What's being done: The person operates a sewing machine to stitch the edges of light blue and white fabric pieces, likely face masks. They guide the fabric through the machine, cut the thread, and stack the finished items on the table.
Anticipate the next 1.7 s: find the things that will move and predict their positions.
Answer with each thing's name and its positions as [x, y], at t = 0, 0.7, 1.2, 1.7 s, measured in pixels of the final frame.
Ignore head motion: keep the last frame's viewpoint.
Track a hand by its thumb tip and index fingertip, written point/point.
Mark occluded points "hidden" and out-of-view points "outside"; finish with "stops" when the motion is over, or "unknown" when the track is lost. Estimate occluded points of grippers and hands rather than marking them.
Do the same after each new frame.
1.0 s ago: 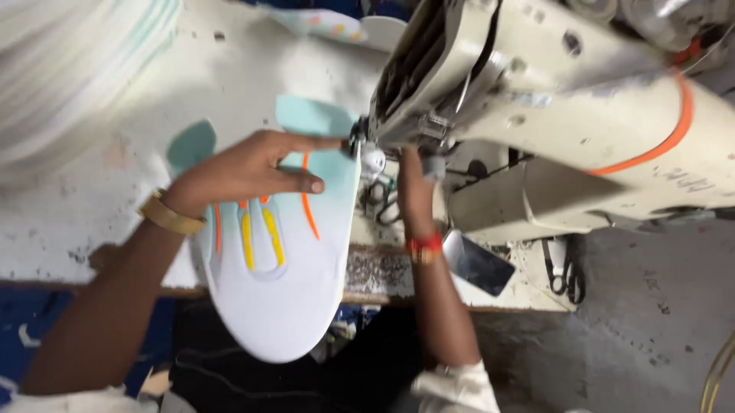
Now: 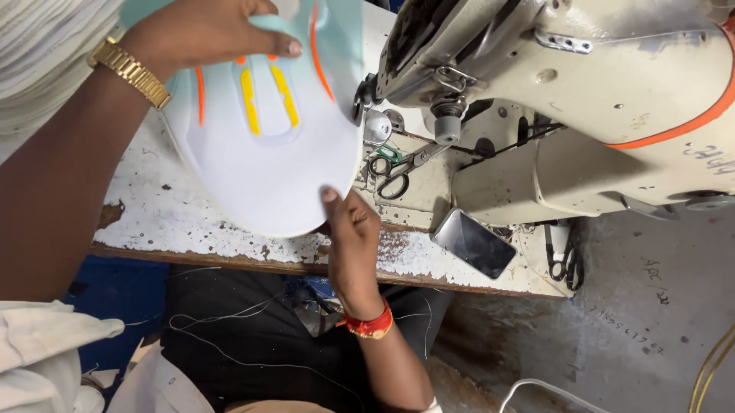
light blue and white fabric shoe upper with orange and yellow stripes: [268, 98] [231, 83] [236, 154] [256, 116]
left hand: [296, 61]/[274, 29] [226, 40]/[216, 3] [206, 162]/[185, 111] [286, 181]/[256, 96]
right hand: [331, 192]/[328, 224] [335, 140]/[316, 147] [345, 138]/[330, 135] [339, 158]/[328, 183]

